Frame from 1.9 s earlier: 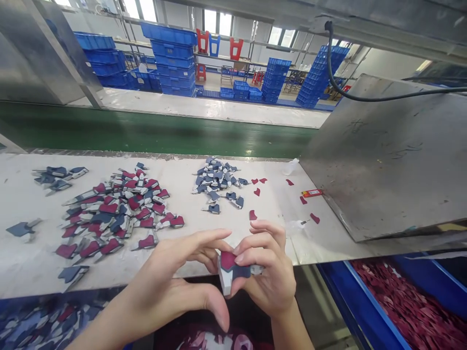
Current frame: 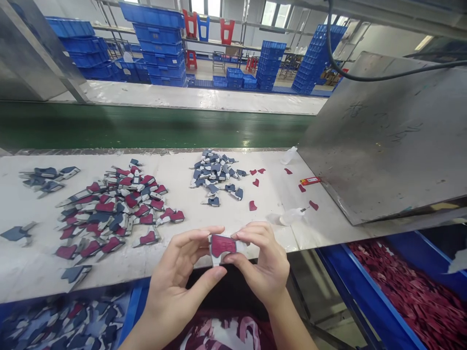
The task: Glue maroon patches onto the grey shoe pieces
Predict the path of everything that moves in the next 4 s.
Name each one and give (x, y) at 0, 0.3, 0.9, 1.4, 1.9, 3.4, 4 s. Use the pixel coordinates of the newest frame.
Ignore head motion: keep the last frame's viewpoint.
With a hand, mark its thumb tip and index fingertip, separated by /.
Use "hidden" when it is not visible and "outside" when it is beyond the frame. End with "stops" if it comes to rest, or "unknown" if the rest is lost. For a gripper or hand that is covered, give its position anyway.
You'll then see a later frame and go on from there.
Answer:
grey shoe piece with maroon patch: (223, 246) (220, 243) (210, 236) (193, 188) (179, 193) (185, 197) (142, 173)
pile of maroon and grey shoe pieces: (115, 210) (115, 210) (115, 210) (115, 210) (92, 219) hidden hidden
grey shoe piece: (16, 233) (16, 233) (16, 233) (16, 233) hidden outside outside
left hand: (219, 261)/(206, 238) (216, 252)/(207, 231) (212, 240)/(204, 227) (139, 162)/(144, 156) (136, 177)/(144, 180) outside outside
right hand: (228, 249)/(237, 239) (228, 246)/(230, 236) (221, 241)/(215, 234) (189, 197)/(180, 192) (128, 220)/(143, 187) (184, 205)/(183, 195) (127, 173)/(134, 171)

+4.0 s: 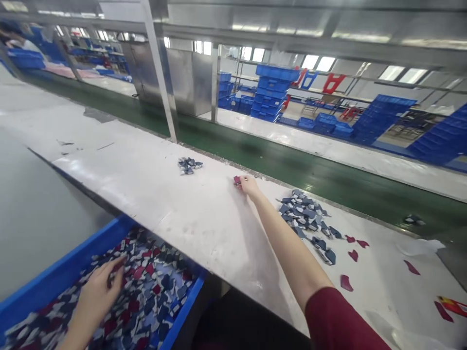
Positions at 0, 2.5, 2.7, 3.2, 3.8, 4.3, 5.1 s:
clear glue bottle: (416, 341) (418, 347) (421, 349) (401, 344) (353, 317) (353, 317) (367, 332)
grey shoe piece with maroon patch: (238, 181) (224, 167) stops
grey shoe piece: hidden (259, 249) (240, 242) (284, 273) (298, 285) stops
left hand: (124, 267)/(130, 259) (265, 259)/(267, 252) (243, 248)/(244, 238) (283, 281)/(283, 272) (295, 290)/(294, 283) stops
right hand: (233, 178)/(235, 178) (378, 324)/(386, 326) (385, 324)/(394, 323) (387, 331)/(381, 323) (340, 306)/(340, 306) (340, 305)/(338, 307) (355, 316)/(350, 320)

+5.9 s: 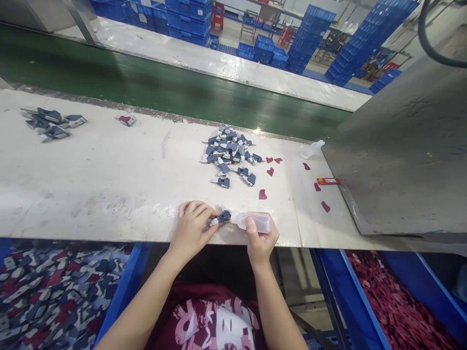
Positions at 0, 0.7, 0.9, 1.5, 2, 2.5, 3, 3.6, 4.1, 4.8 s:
clear glue bottle: (254, 222) (250, 221) (253, 222) (297, 203) stops
grey shoe piece: (222, 217) (221, 217) (222, 217) (222, 216) (221, 215) (216, 212) (222, 216) (226, 217) (233, 223) (235, 231)
maroon patch: (263, 194) (263, 194) (263, 194) (263, 194) (262, 193) (246, 199) (227, 218) (224, 219) (230, 224) (228, 232)
left hand: (220, 222)/(219, 217) (221, 222)/(219, 218) (221, 222)/(219, 218) (222, 221)/(219, 216) (220, 219)/(219, 214) (214, 216)/(211, 206) (217, 221)/(217, 207) (227, 226)/(223, 211) (229, 228)/(229, 216) (223, 242)/(228, 231)
right hand: (248, 218)/(248, 220) (244, 218)/(244, 219) (248, 218)/(247, 222) (288, 202)/(305, 208) (264, 200)/(273, 198) (251, 198)/(247, 200) (238, 219)/(234, 215) (237, 221)/(233, 214) (241, 228)/(239, 212) (240, 235)/(235, 225)

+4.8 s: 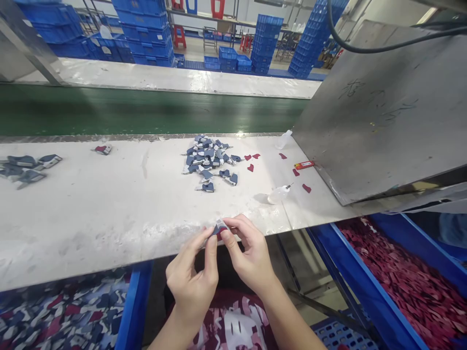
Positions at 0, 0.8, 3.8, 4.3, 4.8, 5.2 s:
clear glue bottle: (278, 194) (278, 194) (278, 194) (262, 197) (203, 203) (206, 203)
grey shoe piece: (219, 229) (212, 227) hidden hidden (117, 207) (117, 207)
maroon patch: (220, 234) (214, 225) hidden hidden (116, 206) (116, 206)
left hand: (211, 243)/(211, 231) (204, 235)/(208, 224) (252, 143)/(264, 127) (262, 206)/(265, 198) (207, 214)/(207, 196) (198, 126)/(196, 124)
right hand: (223, 232)/(218, 224) (223, 215)/(211, 225) unknown

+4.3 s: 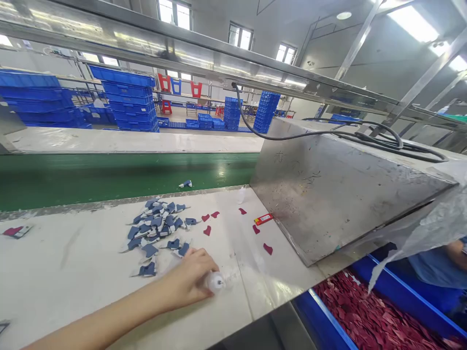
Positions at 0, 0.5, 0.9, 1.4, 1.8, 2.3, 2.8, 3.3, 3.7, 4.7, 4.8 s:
clear glue bottle: (213, 282) (133, 306) (134, 307) (134, 307) (117, 340) (173, 301) (173, 340) (169, 339) (170, 338) outside outside
bunch of maroon patches: hidden hidden (202, 263) (192, 267) stops
grey shoe piece: (186, 184) (186, 184) (186, 184) (158, 186) (105, 246) (131, 328) (142, 332) stops
left hand: (213, 296)/(217, 282) (135, 325)/(145, 288) (148, 198)/(151, 193) (163, 185)/(162, 182) (97, 244)/(109, 243) (128, 338)/(129, 330) (142, 343)/(139, 331) (142, 343)/(137, 333) stops

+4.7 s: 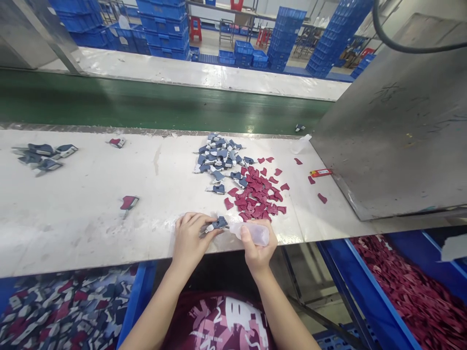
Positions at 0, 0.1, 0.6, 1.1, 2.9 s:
clear glue bottle: (253, 233) (248, 232) (245, 229) (244, 229) (308, 204)
right hand: (243, 228)/(247, 226) (239, 228)/(244, 226) (236, 226)/(241, 223) (235, 226)/(240, 222) (286, 219)/(298, 218)

